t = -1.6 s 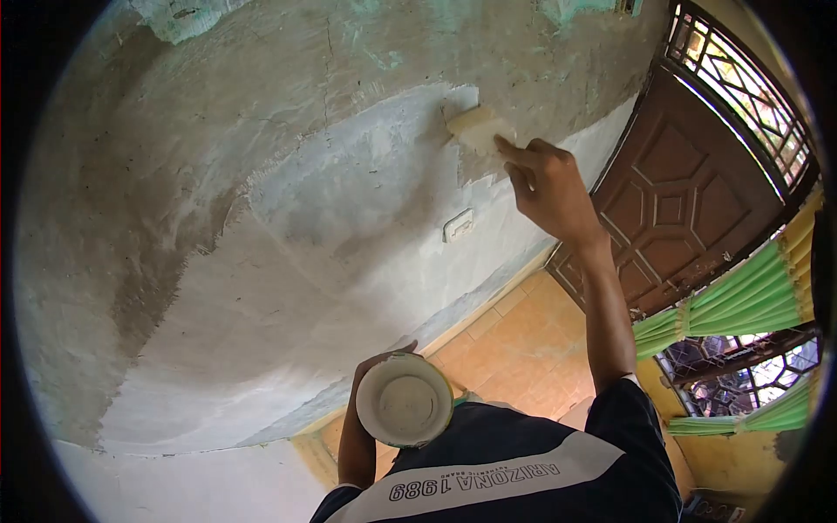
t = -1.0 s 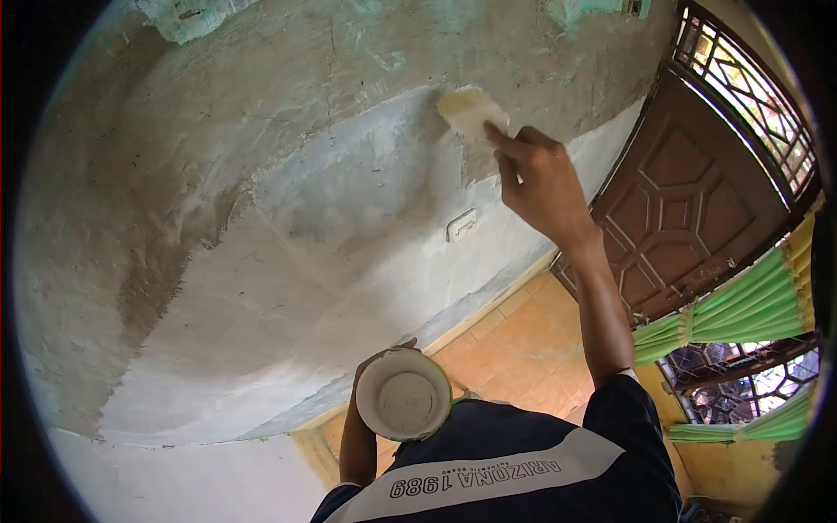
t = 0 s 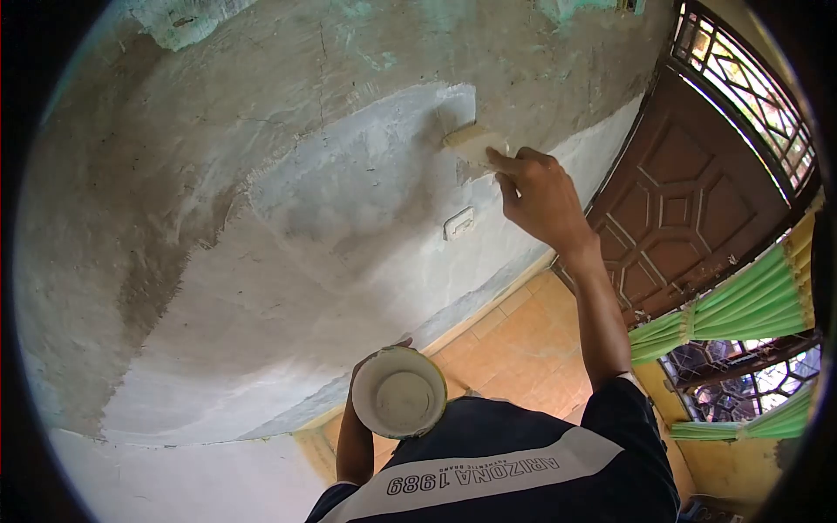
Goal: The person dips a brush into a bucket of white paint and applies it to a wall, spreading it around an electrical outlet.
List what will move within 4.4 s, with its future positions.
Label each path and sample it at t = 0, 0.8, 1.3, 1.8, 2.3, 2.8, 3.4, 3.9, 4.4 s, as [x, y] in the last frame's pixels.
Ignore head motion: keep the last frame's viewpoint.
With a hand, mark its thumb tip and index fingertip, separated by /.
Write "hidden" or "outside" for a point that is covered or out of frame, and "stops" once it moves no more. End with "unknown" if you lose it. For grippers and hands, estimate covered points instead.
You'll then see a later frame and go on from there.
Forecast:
wide paint brush: [479, 146] [485, 113] [475, 98] [492, 140] [497, 134] [510, 105] [505, 103] [516, 107] [514, 83]
right hand: [507, 172]/[491, 145] [519, 143]/[500, 117] [509, 134]/[489, 104] [523, 159]/[504, 136] [532, 158]/[511, 135] [542, 145]/[524, 121] [538, 131]/[517, 109] [547, 126]/[528, 104] [546, 122]/[528, 99]

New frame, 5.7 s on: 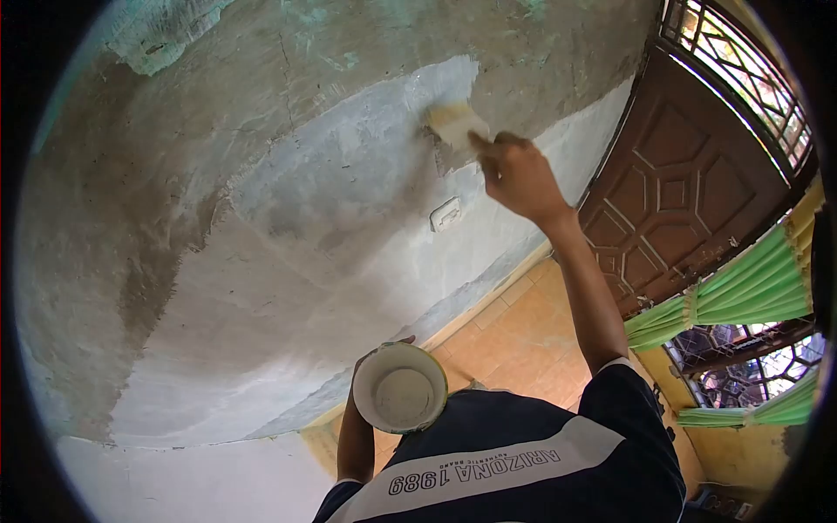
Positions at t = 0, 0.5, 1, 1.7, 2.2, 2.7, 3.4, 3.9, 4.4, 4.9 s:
wide paint brush: [459, 127] [457, 144] [458, 159] [457, 159] [438, 77] [448, 148] [462, 148] [463, 166] [465, 197] [462, 186]
right hand: [491, 160]/[473, 136] [483, 171]/[467, 149] [481, 180]/[466, 161] [483, 178]/[467, 161] [478, 120]/[457, 93] [476, 182]/[460, 156] [487, 187]/[473, 163] [488, 196]/[471, 175] [484, 216]/[473, 199] [479, 212]/[468, 192]

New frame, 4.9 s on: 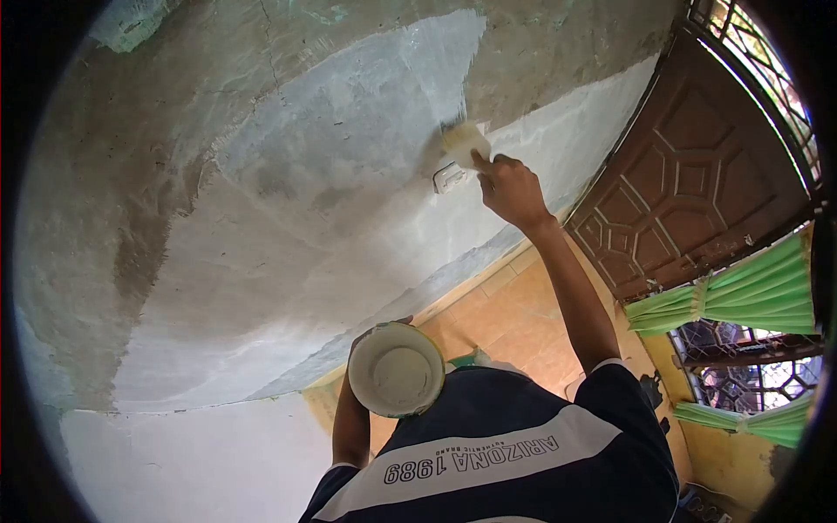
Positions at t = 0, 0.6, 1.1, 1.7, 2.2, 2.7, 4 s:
wide paint brush: [467, 146] [461, 134] [471, 109] [476, 84] [484, 112] [502, 129] [437, 62]
small bucket of white paint: [396, 370] [402, 378] [408, 371] [406, 363] [404, 359] [404, 354] hidden
left hand: [383, 329]/[402, 319] [393, 343]/[408, 331] [397, 335]/[413, 326] [398, 330]/[411, 320] [402, 326]/[413, 316] [395, 318]/[411, 309] unknown
right hand: [485, 175]/[473, 153] [480, 164]/[469, 142] [487, 153]/[477, 126] [497, 129]/[487, 99] [508, 136]/[496, 116] [522, 142]/[510, 127] [467, 104]/[450, 73]

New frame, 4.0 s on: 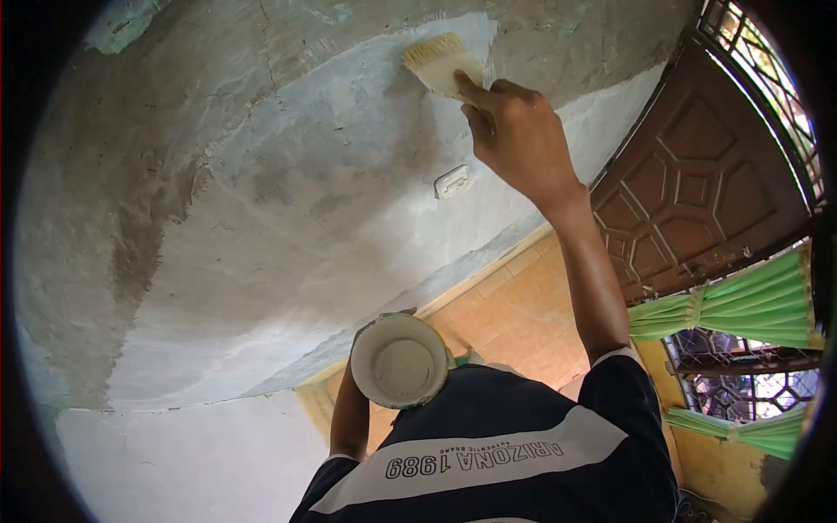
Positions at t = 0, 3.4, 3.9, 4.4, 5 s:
wide paint brush: [446, 68] [480, 59] [485, 148] [526, 66] [504, 120]
right hand: [475, 114]/[459, 80] [509, 95]/[492, 67] [502, 174]/[493, 154] [544, 110]/[537, 82] [521, 151]/[511, 129]

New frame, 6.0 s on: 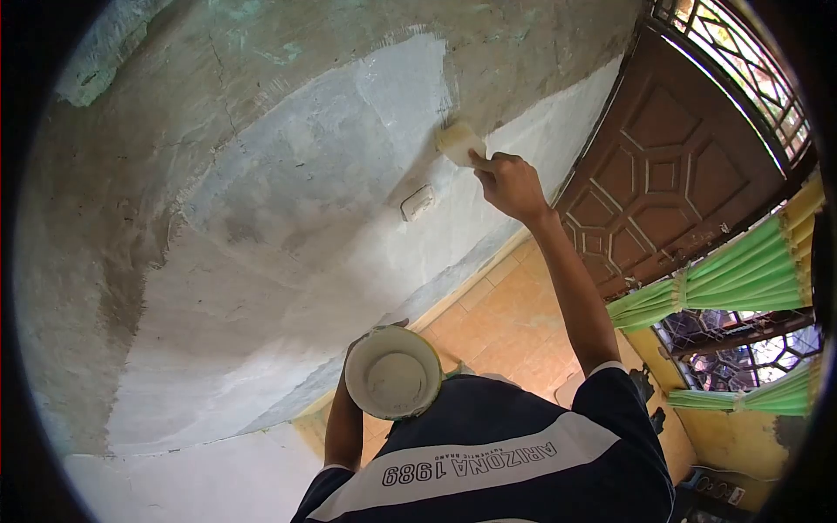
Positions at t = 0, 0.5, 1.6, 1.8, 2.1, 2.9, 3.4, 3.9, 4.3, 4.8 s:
wide paint brush: [462, 146] [471, 88] [460, 161] [464, 162] [475, 97] [464, 108] [464, 162] [462, 149] [469, 171] [462, 177]
right hand: [481, 171]/[470, 154] [492, 136]/[480, 113] [478, 185]/[468, 162] [484, 183]/[474, 169] [489, 145]/[482, 117] [484, 152]/[474, 128] [484, 179]/[477, 165] [477, 176]/[471, 156] [487, 190]/[480, 177] [473, 200]/[467, 182]

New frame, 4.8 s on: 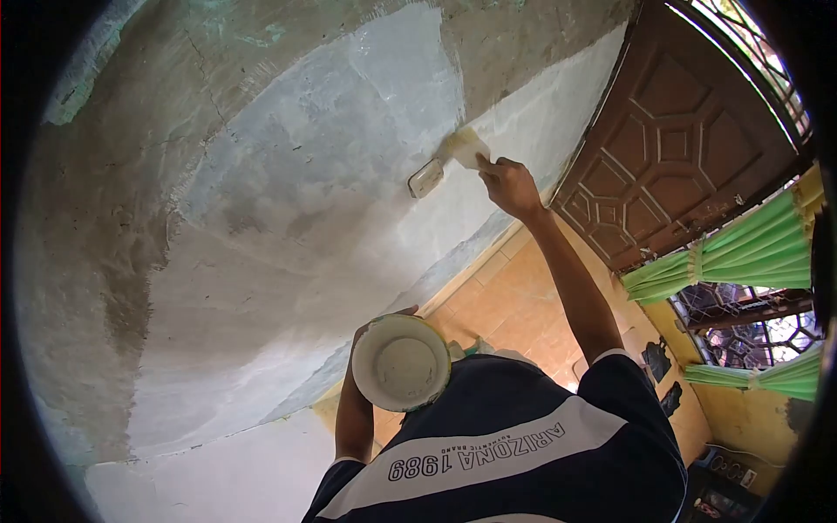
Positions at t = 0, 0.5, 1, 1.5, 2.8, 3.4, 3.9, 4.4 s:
wide paint brush: [469, 149] [466, 146] [466, 146] [469, 157] [477, 139] [471, 87] [482, 115] [477, 115]
right hand: [483, 173]/[475, 154] [468, 172]/[467, 150] [466, 170]/[469, 151] [484, 176]/[480, 161] [495, 160]/[486, 144] [494, 121]/[486, 100] [500, 135]/[490, 119] [494, 143]/[484, 124]

